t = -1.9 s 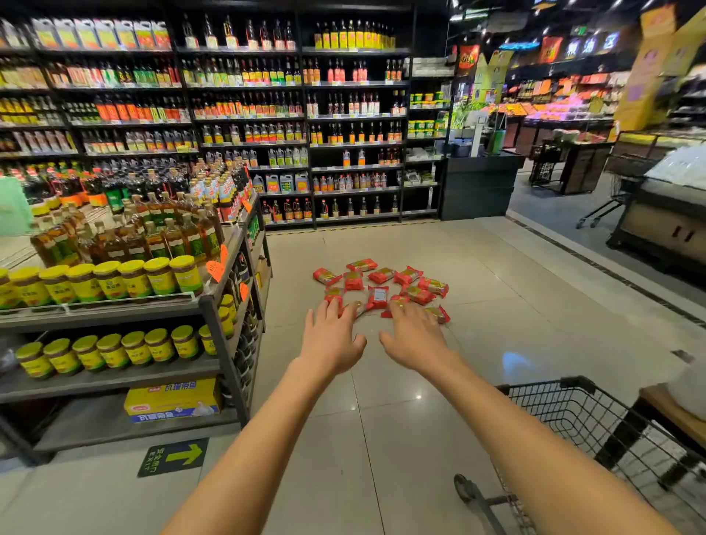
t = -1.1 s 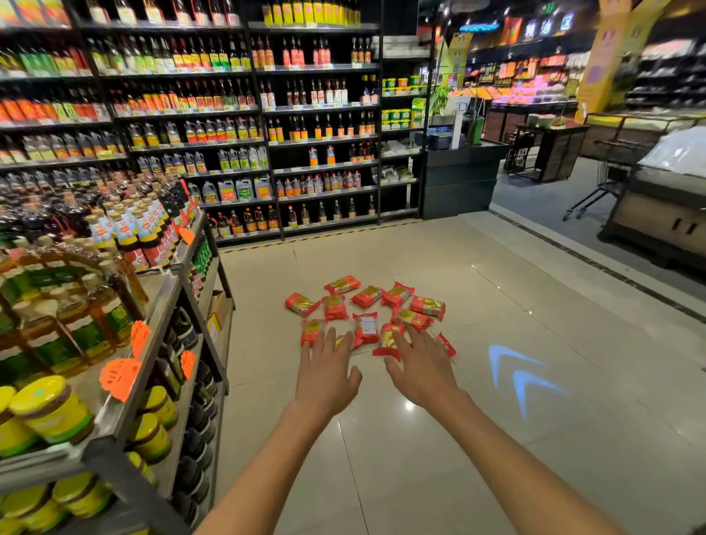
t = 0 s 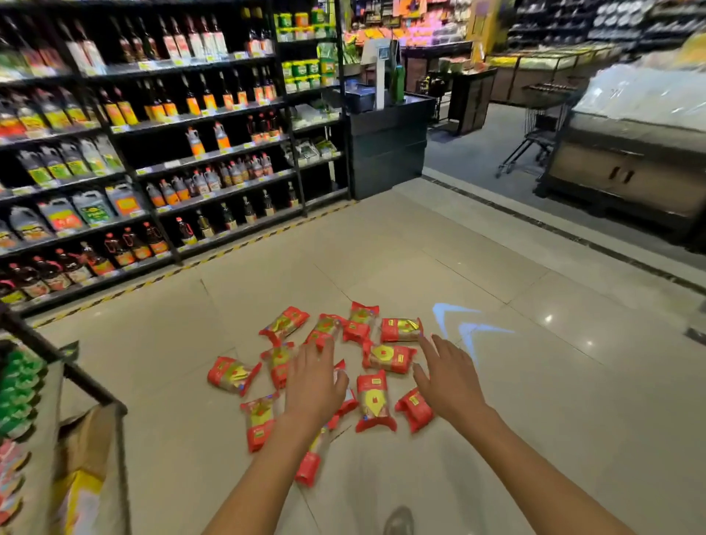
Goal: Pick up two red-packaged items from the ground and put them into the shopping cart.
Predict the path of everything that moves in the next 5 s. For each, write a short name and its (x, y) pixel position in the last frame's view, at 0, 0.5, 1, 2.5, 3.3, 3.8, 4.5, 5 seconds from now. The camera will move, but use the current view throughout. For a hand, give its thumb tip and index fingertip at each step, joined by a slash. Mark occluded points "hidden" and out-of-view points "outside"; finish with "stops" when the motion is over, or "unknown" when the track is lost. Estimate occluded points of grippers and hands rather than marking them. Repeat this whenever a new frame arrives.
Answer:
red pack of paper cups: (374, 399) (374, 399) (374, 399) (389, 385) (620, 399) outside hidden outside
red pack of paper cups: (415, 409) (415, 409) (415, 409) (442, 394) outside hidden hidden hidden
left hand: (340, 371)/(329, 335) (371, 325)/(359, 310) (377, 391)/(366, 377) (390, 376)/(379, 366) (632, 395)/(605, 355) outside unknown
right hand: (415, 363)/(420, 338) (431, 337)/(436, 330) (426, 397)/(434, 387) (442, 394)/(461, 387) outside unknown

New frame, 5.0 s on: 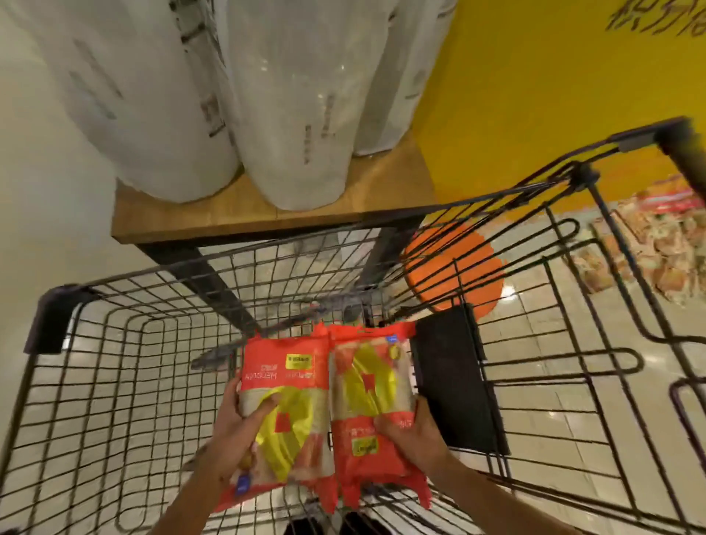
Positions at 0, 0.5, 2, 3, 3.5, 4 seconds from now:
left hand: (279, 399)/(248, 372) (277, 424)/(263, 396) unknown

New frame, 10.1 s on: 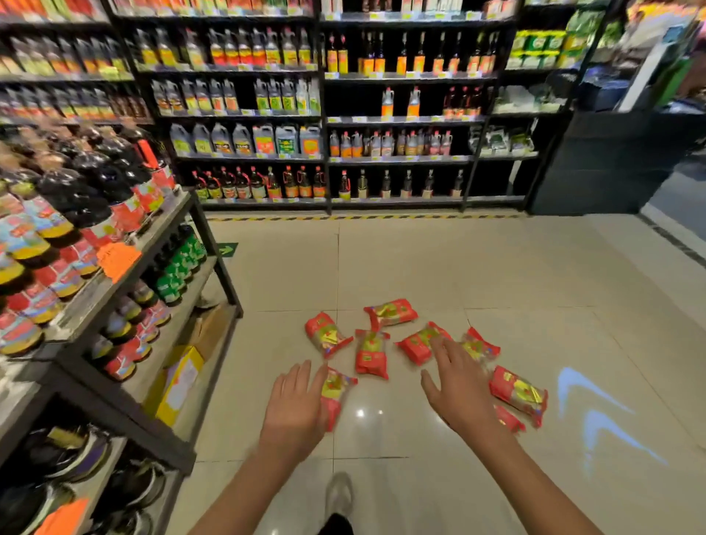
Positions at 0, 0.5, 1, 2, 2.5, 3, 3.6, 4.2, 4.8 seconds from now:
red pack of paper cups: (333, 397) (333, 397) (333, 397) (333, 387) (384, 282) (606, 398) hidden hidden hidden
red pack of paper cups: (372, 353) (372, 353) (372, 353) (373, 350) (451, 292) outside hidden hidden hidden
left hand: (323, 413)/(319, 389) (328, 338)/(327, 331) (332, 380)/(326, 371) (329, 373)/(322, 381) (383, 270)/(368, 281) (629, 370)/(607, 340) unknown
right hand: (423, 375)/(432, 343) (368, 313)/(374, 304) (369, 351)/(375, 342) (372, 346)/(376, 352) (448, 289)/(459, 291) outside unknown

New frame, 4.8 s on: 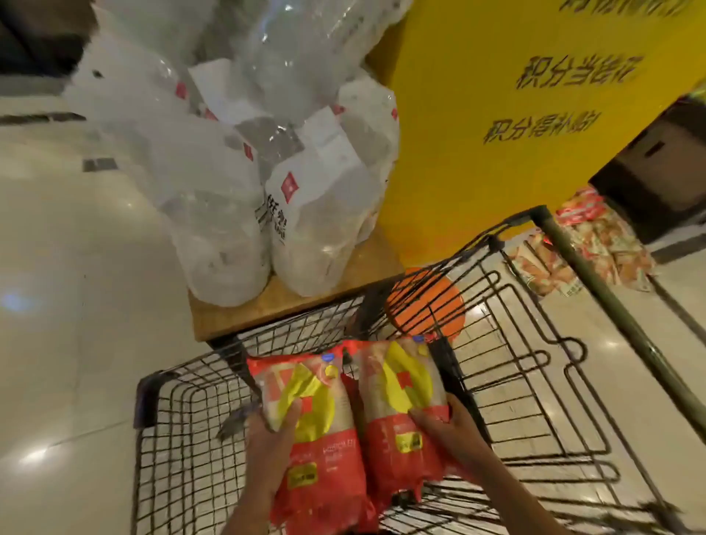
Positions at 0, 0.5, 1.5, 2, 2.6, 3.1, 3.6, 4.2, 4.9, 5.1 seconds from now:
red pack of paper cups: (313, 439) (329, 447) (335, 436) stops
left hand: (306, 395)/(278, 403) (323, 420)/(306, 433) outside unknown
right hand: (407, 424)/(425, 408) (409, 428)/(424, 410) (112, 469)/(106, 398) unknown

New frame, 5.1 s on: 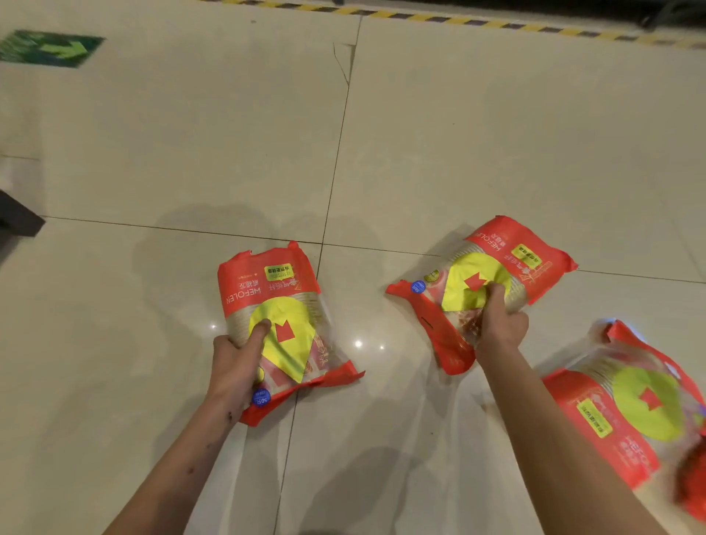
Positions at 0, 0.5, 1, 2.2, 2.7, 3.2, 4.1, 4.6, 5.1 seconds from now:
red pack of paper cups: (282, 329) (291, 328) (215, 170) hidden hidden hidden hidden hidden hidden
red pack of paper cups: (482, 287) (438, 316) outside hidden hidden hidden hidden hidden hidden
left hand: (266, 322)/(253, 337) (280, 311)/(262, 322) (168, 88)/(155, 157) unknown
right hand: (493, 282)/(491, 303) (449, 296)/(463, 306) outside unknown

